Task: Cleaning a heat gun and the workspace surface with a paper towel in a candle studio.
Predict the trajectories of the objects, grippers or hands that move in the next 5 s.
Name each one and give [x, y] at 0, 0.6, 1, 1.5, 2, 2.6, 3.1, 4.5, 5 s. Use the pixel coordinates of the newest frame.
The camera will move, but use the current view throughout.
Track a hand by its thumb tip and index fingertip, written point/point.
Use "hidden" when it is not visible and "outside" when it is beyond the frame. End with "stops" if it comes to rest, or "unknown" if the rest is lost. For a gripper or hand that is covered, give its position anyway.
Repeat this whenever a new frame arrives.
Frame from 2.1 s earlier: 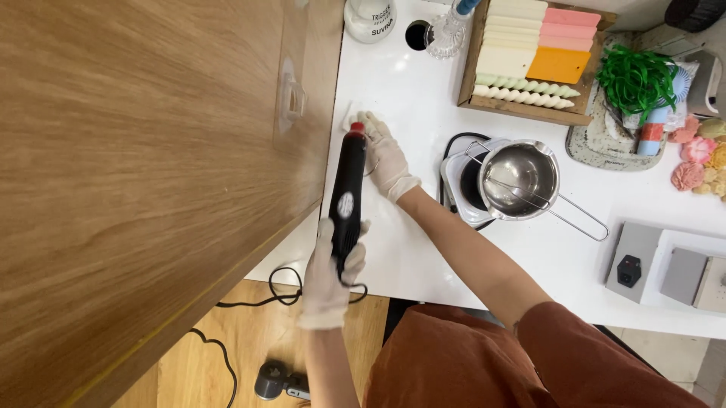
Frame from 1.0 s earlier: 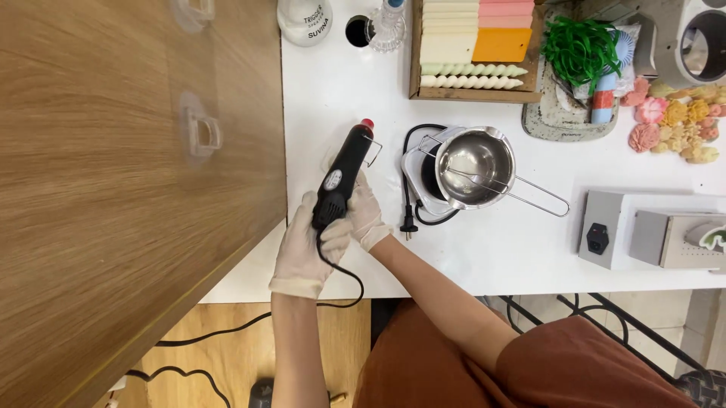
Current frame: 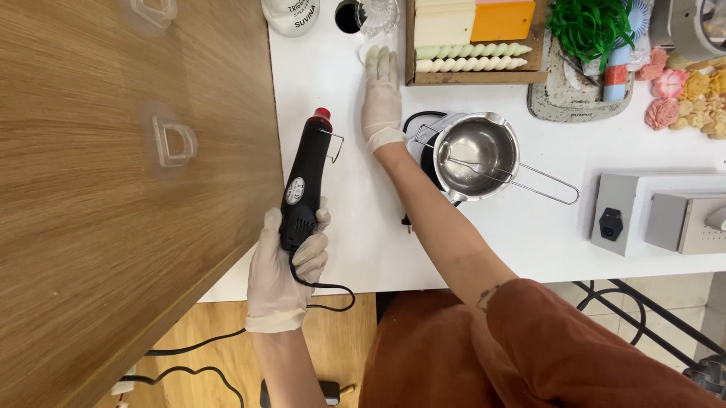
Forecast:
black heat gun with red nozzle: [305, 181] [301, 205] [292, 228] [295, 258] [313, 270] [353, 319] [351, 324] [310, 307] [307, 301]
white paper towel: [369, 54] [362, 54] [322, 174] [356, 267] [483, 262] [491, 199] [475, 188] [350, 128] [341, 134]
white electric hot plate: [429, 159] [429, 159] [429, 159] [429, 159] [429, 159] [441, 173] [433, 167] [305, 89] [299, 76]
steel melting pot with wire handle: [475, 155] [475, 155] [475, 155] [475, 155] [475, 155] [470, 159] [459, 145] [309, 53] [301, 40]
left hand: [270, 205]/[317, 202] [263, 238]/[313, 221] [253, 272]/[304, 244] [265, 288]/[311, 273] [284, 296]/[323, 287] [335, 348]/[379, 339] [334, 359]/[379, 342] [293, 346]/[340, 336] [292, 339]/[338, 327]
right hand: [385, 87]/[375, 46] [374, 96]/[367, 48] [331, 188]/[317, 163] [371, 277]/[349, 275] [473, 262]/[462, 239] [475, 203]/[480, 148] [447, 182]/[457, 144] [321, 116]/[356, 67] [320, 129]/[363, 99]

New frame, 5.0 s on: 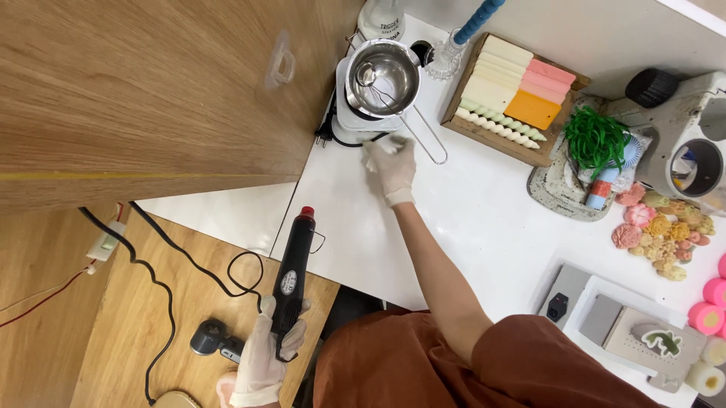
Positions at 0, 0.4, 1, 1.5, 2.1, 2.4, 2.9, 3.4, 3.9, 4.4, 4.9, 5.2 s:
black heat gun with red nozzle: [293, 272] [286, 273] [289, 270] [307, 279] [343, 265] [364, 210] [339, 259] [327, 258] [379, 200] [416, 145] [424, 122] [418, 125]
white paper towel: [374, 156] [345, 157] [344, 149] [427, 164] [476, 109] [440, 229] [400, 133] [386, 249] [484, 278] [511, 276] [516, 286] [516, 288]
steel melting pot with wire handle: [381, 78] [381, 78] [381, 78] [389, 68] [390, 57] [383, 52] stops
left hand: [267, 298]/[308, 307] [260, 303]/[302, 309] [262, 299]/[302, 306] [279, 307]/[317, 316] [314, 292]/[354, 307] [334, 218]/[364, 233] [311, 281]/[351, 297] [296, 275]/[332, 292] [360, 200]/[375, 205] [394, 147]/[415, 153] [409, 120]/[430, 131] [408, 120]/[424, 135]
right hand: [361, 145]/[402, 138] [341, 133]/[341, 136] [347, 131]/[341, 124] [436, 140]/[425, 132] [502, 74]/[499, 80] [442, 224]/[443, 218] [404, 146]/[397, 126] [396, 257]/[383, 244] [492, 278]/[487, 266] [528, 280]/[517, 262] [524, 290]/[518, 276] [525, 294]/[522, 281]

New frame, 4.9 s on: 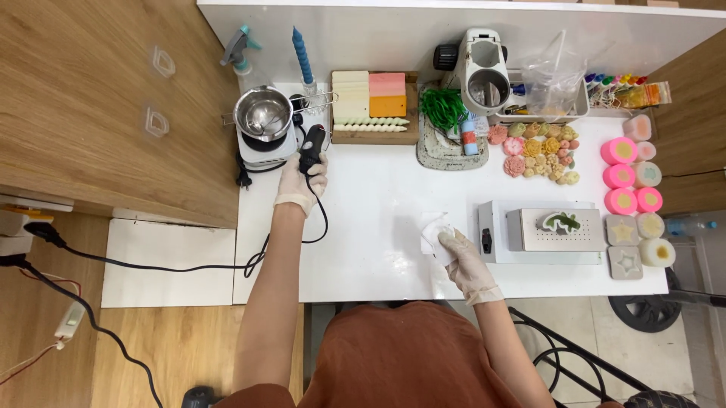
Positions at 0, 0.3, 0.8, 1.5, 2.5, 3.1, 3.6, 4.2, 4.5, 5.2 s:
black heat gun with red nozzle: [311, 148] [312, 153] [316, 153] [308, 168] [286, 212] [286, 212] [287, 210] [284, 210] [285, 213] [288, 195]
white paper towel: [437, 236] [438, 237] [433, 234] [380, 201] [326, 125] [321, 141] [329, 70] [315, 69] [318, 69] [391, 207]
left hand: [300, 151]/[318, 152] [303, 153]/[320, 158] [307, 154]/[320, 158] [298, 174]/[318, 184] [263, 227]/[293, 240] [263, 227]/[291, 240] [263, 227]/[292, 236] [260, 227]/[289, 236] [260, 229]/[291, 238] [268, 201]/[290, 213]
right hand: [443, 235]/[436, 227] [446, 238]/[441, 230] [438, 232]/[433, 221] [386, 192]/[378, 186] [323, 137]/[316, 125] [317, 147]/[319, 144] [311, 70]/[331, 44] [304, 73]/[308, 60] [306, 75]/[312, 56] [390, 194]/[396, 193]

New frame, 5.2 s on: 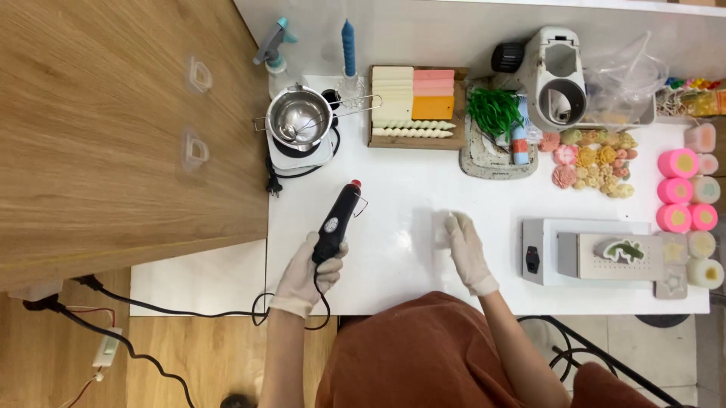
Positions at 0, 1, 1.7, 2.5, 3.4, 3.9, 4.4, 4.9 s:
black heat gun with red nozzle: [337, 221] [394, 196] [408, 180] [430, 173] [417, 174] [397, 174] [349, 195] [370, 188]
white paper towel: [445, 230] [509, 281] [540, 289] [541, 302] [492, 304] [480, 188] [432, 146] [436, 155]
left hand: [316, 229]/[339, 240] [382, 193]/[382, 207] [407, 197]/[383, 188] [430, 182]/[406, 177] [417, 171]/[390, 181] [394, 177]/[372, 183] [344, 203]/[327, 206] [363, 194]/[352, 199]
right hand: [446, 218]/[448, 213] [509, 287]/[504, 276] [545, 299]/[536, 279] [543, 313]/[535, 295] [495, 310]/[493, 305] [481, 191]/[482, 186] [420, 153]/[433, 141] [429, 154]/[447, 140]

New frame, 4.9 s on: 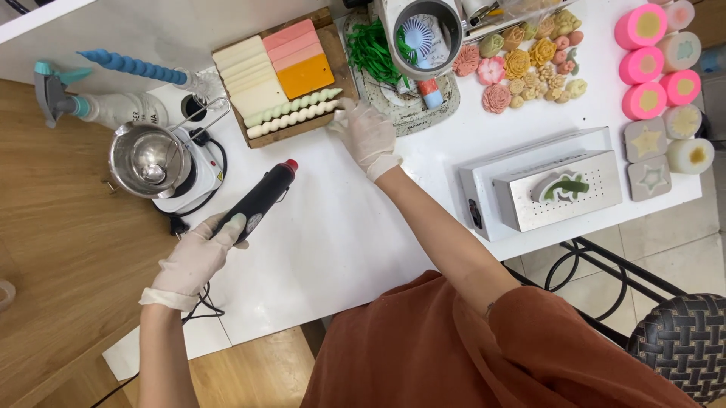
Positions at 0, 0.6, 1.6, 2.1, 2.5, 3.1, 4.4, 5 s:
black heat gun with red nozzle: [256, 203] [252, 240] [252, 300] [234, 311] [209, 316] [231, 277] [244, 275] [234, 284]
white paper towel: [338, 122] [349, 127] [286, 180] [276, 189] [310, 277] [369, 263] [374, 264] [319, 194]
left hand: [242, 221]/[243, 220] [238, 262]/[242, 253] [238, 330]/[238, 311] [222, 342]/[225, 324] [195, 342]/[210, 328] [220, 295]/[231, 290] [234, 290]/[241, 288] [219, 304]/[238, 300]
right hand: [330, 125]/[344, 99] [362, 143]/[345, 123] [303, 198]/[276, 186] [296, 204]/[264, 194] [316, 281]/[303, 272] [380, 263]/[369, 252] [384, 257]/[376, 252] [323, 202]/[317, 183]

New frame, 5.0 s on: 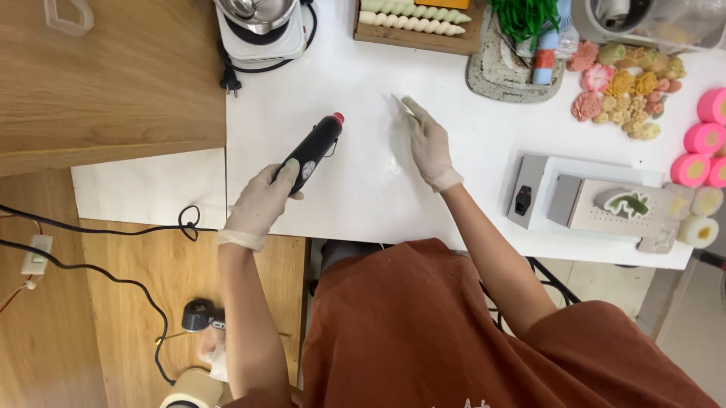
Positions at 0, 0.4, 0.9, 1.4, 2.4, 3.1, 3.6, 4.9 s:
black heat gun with red nozzle: [309, 154] [249, 170] [264, 171] [251, 178] [232, 201] [285, 237] [298, 236] [212, 138]
white paper towel: [404, 111] [327, 129] [330, 81] [320, 51] [316, 97] [366, 217] hidden [467, 202]
left hand: [294, 164]/[297, 176] [235, 195]/[242, 193] [248, 191]/[253, 187] [239, 205]/[245, 202] [223, 226]/[226, 214] [274, 270]/[254, 225] [345, 303]/[317, 308] [201, 124]/[170, 107]
right hand: [408, 119]/[406, 100] [348, 147]/[312, 131] [336, 109]/[313, 80] [330, 79]/[308, 46] [330, 118]/[297, 97] [355, 230]/[350, 182] [321, 245]/[307, 212] [470, 199]/[472, 190]

